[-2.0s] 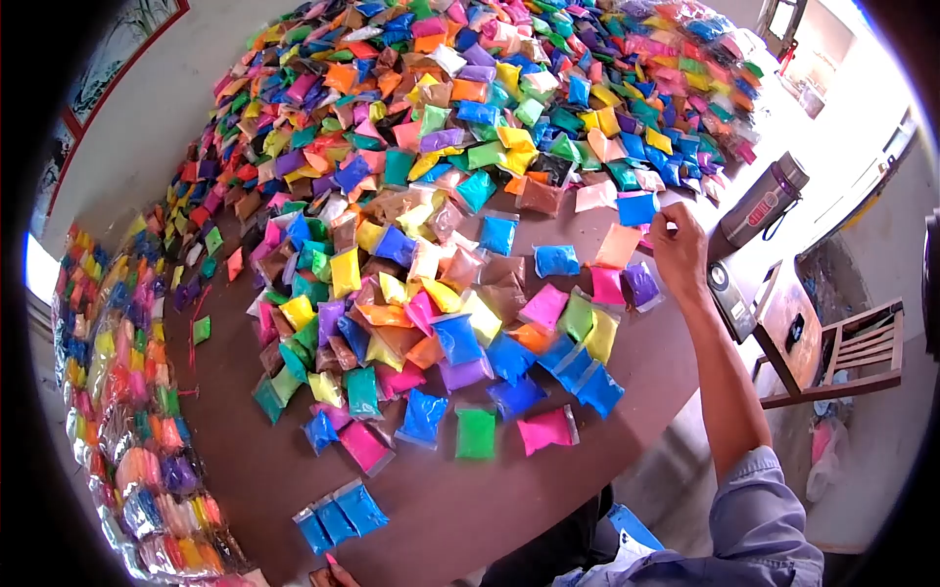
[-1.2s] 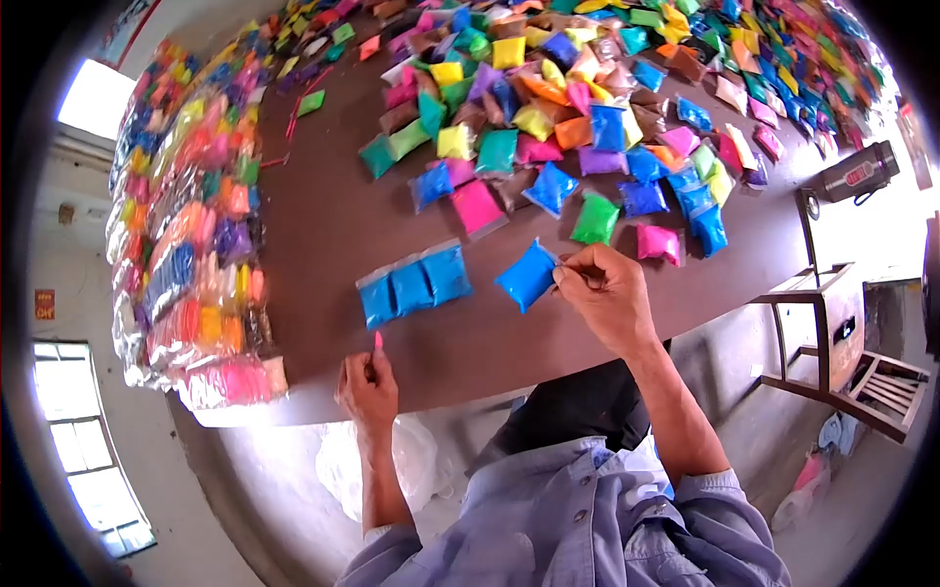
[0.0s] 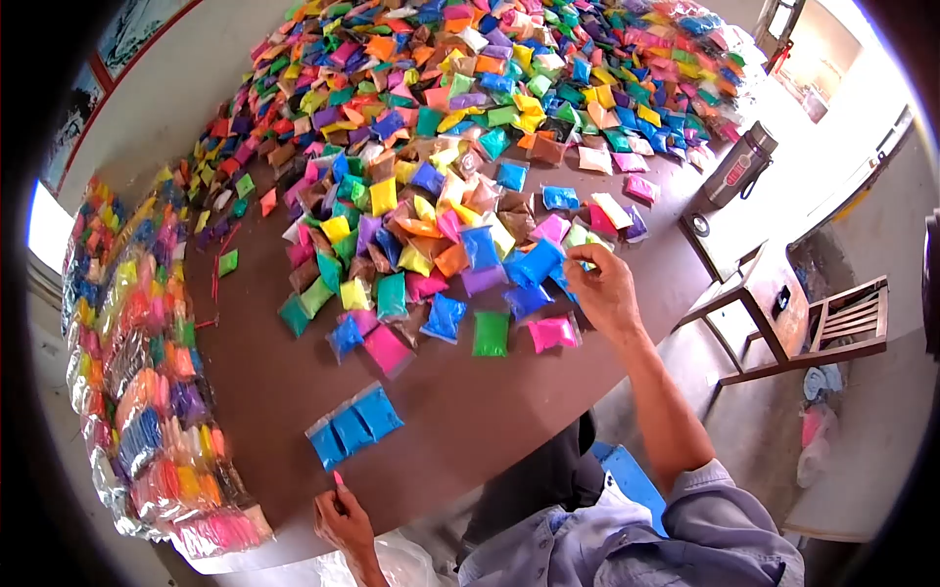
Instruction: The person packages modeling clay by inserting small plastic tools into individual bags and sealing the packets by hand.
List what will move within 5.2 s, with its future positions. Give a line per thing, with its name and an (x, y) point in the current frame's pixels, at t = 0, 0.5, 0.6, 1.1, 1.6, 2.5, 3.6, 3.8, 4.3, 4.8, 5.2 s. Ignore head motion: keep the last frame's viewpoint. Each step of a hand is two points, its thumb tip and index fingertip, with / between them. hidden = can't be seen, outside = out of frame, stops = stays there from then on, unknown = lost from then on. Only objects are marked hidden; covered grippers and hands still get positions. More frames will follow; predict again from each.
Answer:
blue clay packet: (460, 128) (460, 128) (460, 128) (453, 127) (474, 136) (448, 449) (470, 436) (477, 429) (459, 426) (470, 414) (480, 407)
pink plastic clay tool: (338, 480) (337, 480) (337, 483) (338, 489) (339, 485) (339, 476) (328, 497) stops
left hand: (338, 486)/(338, 498) (343, 476)/(340, 484) (343, 479)/(340, 487) (340, 479)/(336, 481) (342, 482)/(339, 489) (340, 489)/(337, 498) (462, 449)/(461, 445) (475, 443)/(470, 444) (455, 426)/(460, 434) (468, 427)/(469, 438) (472, 429)/(471, 446)
right hand: (567, 264)/(569, 260) (538, 178)/(537, 177) (518, 162)/(516, 160) (464, 134)/(461, 116) (488, 139)/(490, 139) (451, 443)/(446, 442) (479, 428)/(479, 433) (485, 421)/(493, 430) (478, 431)/(475, 428) (492, 419)/(489, 419) (495, 418)/(494, 411)

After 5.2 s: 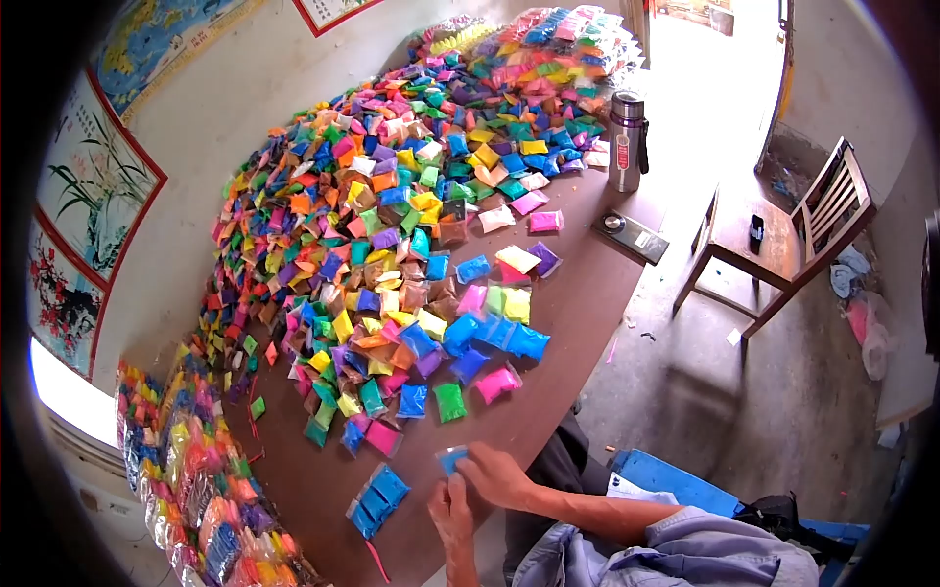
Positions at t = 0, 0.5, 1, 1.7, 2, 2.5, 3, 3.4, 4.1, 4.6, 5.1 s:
blue clay packet: (452, 459) (453, 466) (451, 471) (495, 411) (488, 409) (496, 404) (497, 398) (495, 403) (488, 420) (489, 423) (493, 409)
left hand: (447, 477)/(459, 491) (450, 481)/(458, 494) (447, 477)/(454, 484) (493, 415)/(489, 418) (483, 413)/(477, 421) (494, 415)/(491, 419) (492, 416)/(489, 422) (485, 414)/(481, 421) (477, 407)/(480, 413) (477, 406)/(479, 409) (490, 411)/(487, 419)
right hand: (460, 464)/(465, 460) (462, 466)/(465, 462) (458, 469)/(466, 470) (503, 394)/(510, 406) (497, 391)/(503, 402) (506, 389)/(511, 402) (512, 383)/(517, 403) (511, 388)/(518, 405) (496, 402)/(503, 410) (494, 402)/(498, 406) (504, 394)/(508, 402)

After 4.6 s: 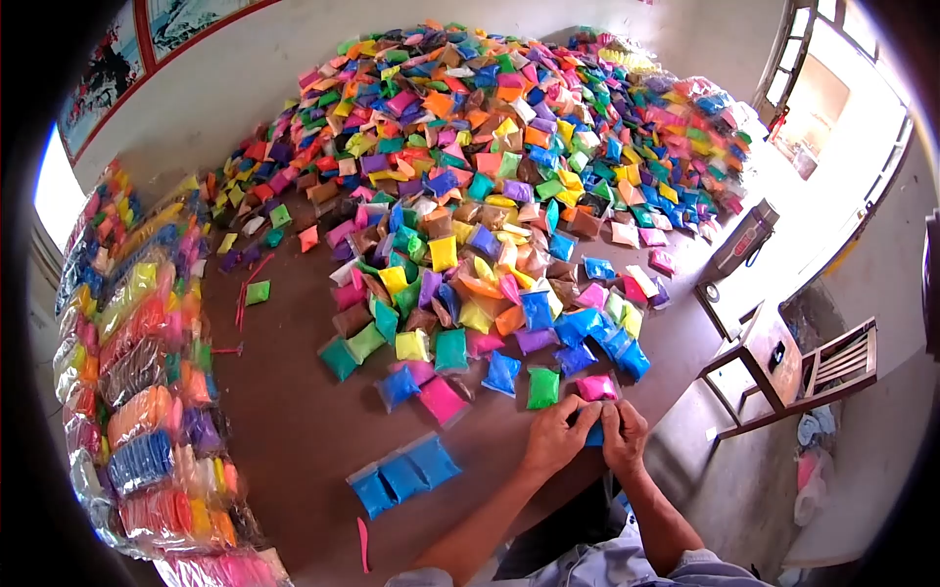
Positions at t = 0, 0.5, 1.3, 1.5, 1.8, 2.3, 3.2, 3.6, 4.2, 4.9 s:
blue clay packet: (593, 426) (602, 412) (601, 408) (602, 407) (605, 408) (600, 413) (599, 422) (604, 417) (608, 409) (601, 417)
left hand: (595, 405)/(587, 408) (609, 414)/(588, 421) (604, 412)/(581, 421) (610, 418)/(585, 422) (606, 417)/(587, 421) (598, 407)/(578, 418) (602, 408)/(590, 409) (603, 410)/(589, 416) (609, 418)/(585, 426) (603, 413)/(585, 418)

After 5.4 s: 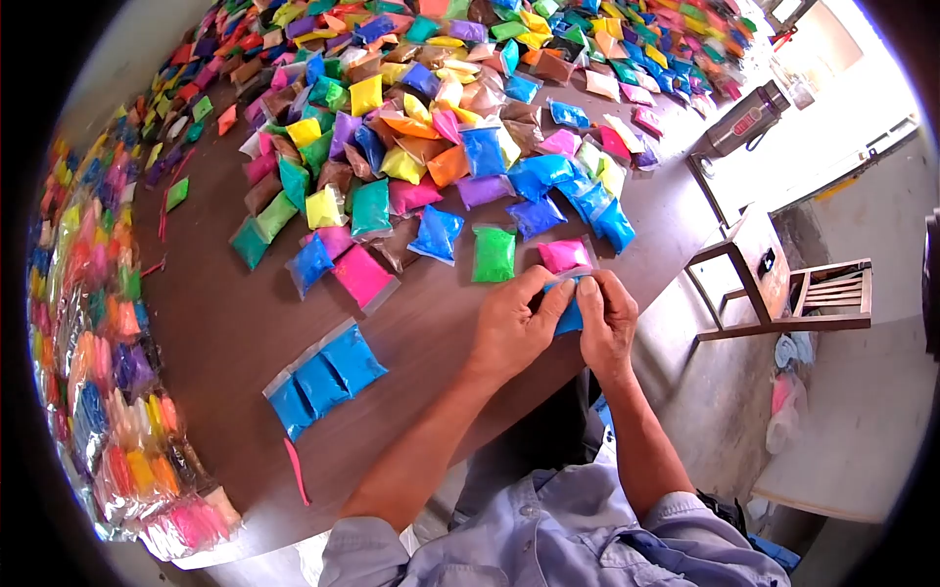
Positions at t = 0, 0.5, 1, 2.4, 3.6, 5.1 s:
blue clay packet: (567, 304) (569, 303) (578, 292) (600, 302) (543, 399) (495, 436)
left hand: (568, 287)/(557, 291) (566, 279)/(554, 290) (575, 293)/(559, 303) (582, 287)/(582, 308) (515, 400)/(514, 408) (492, 448)/(487, 451)
right hand: (585, 282)/(578, 285) (587, 281)/(580, 282) (600, 274)/(586, 277) (618, 311)/(609, 293) (564, 423)/(581, 406) (510, 434)/(503, 426)

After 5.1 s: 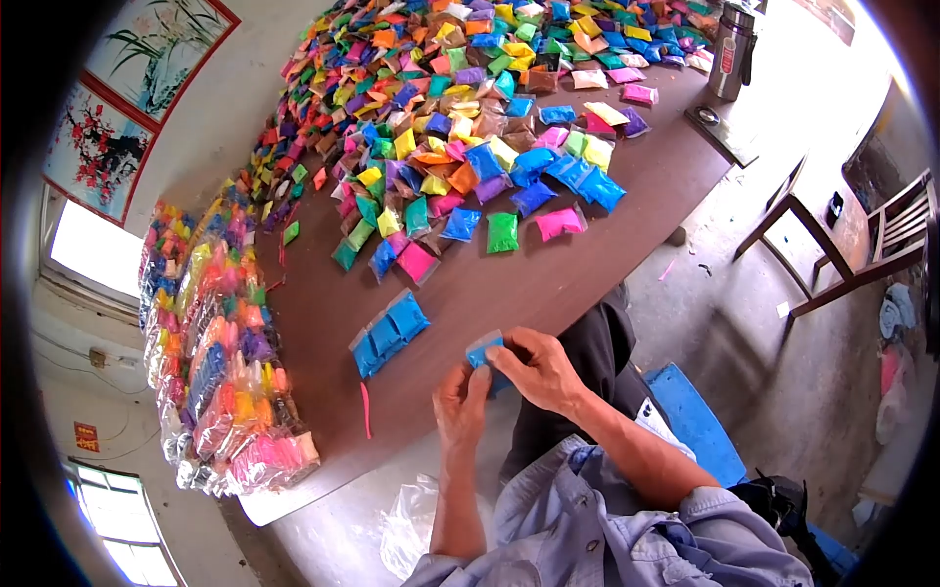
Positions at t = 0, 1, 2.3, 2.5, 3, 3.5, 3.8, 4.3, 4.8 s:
blue clay packet: (488, 358) (470, 345) (474, 342) (467, 343) (465, 334) (465, 336) (468, 336) (465, 336) (467, 350)
left hand: (484, 367)/(488, 375) (466, 351)/(473, 351) (465, 354)/(473, 359) (469, 353)/(474, 351) (475, 350)/(469, 346) (472, 357)/(466, 347) (473, 356)/(469, 348) (461, 346)/(457, 340) (457, 344)/(460, 341)
right hand: (493, 352)/(497, 352) (477, 337)/(481, 336) (481, 333)/(483, 329) (477, 342)/(481, 338) (477, 339)/(477, 324) (478, 336)/(477, 323) (478, 337)/(476, 325) stops

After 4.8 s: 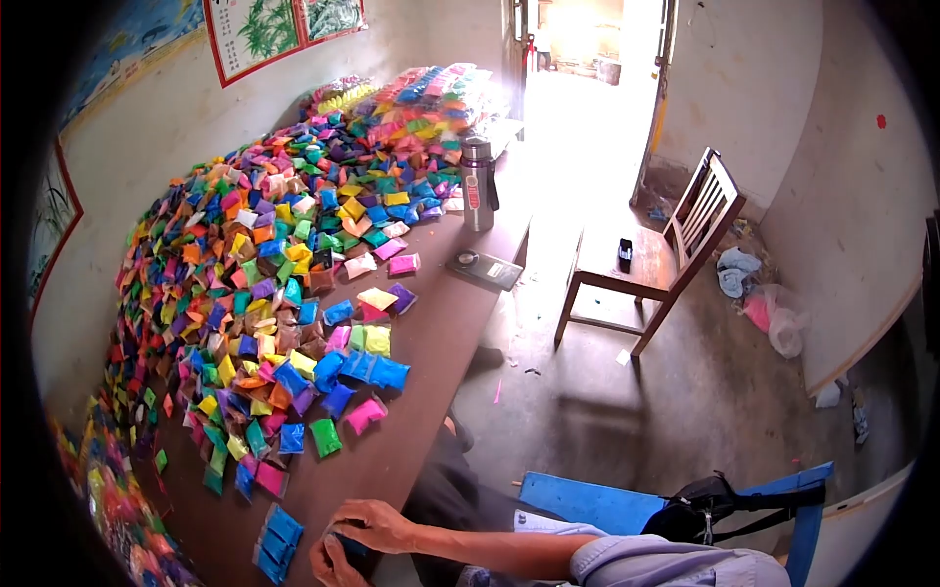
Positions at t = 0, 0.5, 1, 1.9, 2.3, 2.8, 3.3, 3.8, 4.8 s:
blue clay packet: (339, 539) (327, 528) (327, 526) (328, 521) (329, 525) (335, 534) (336, 536) (333, 534) (324, 524)

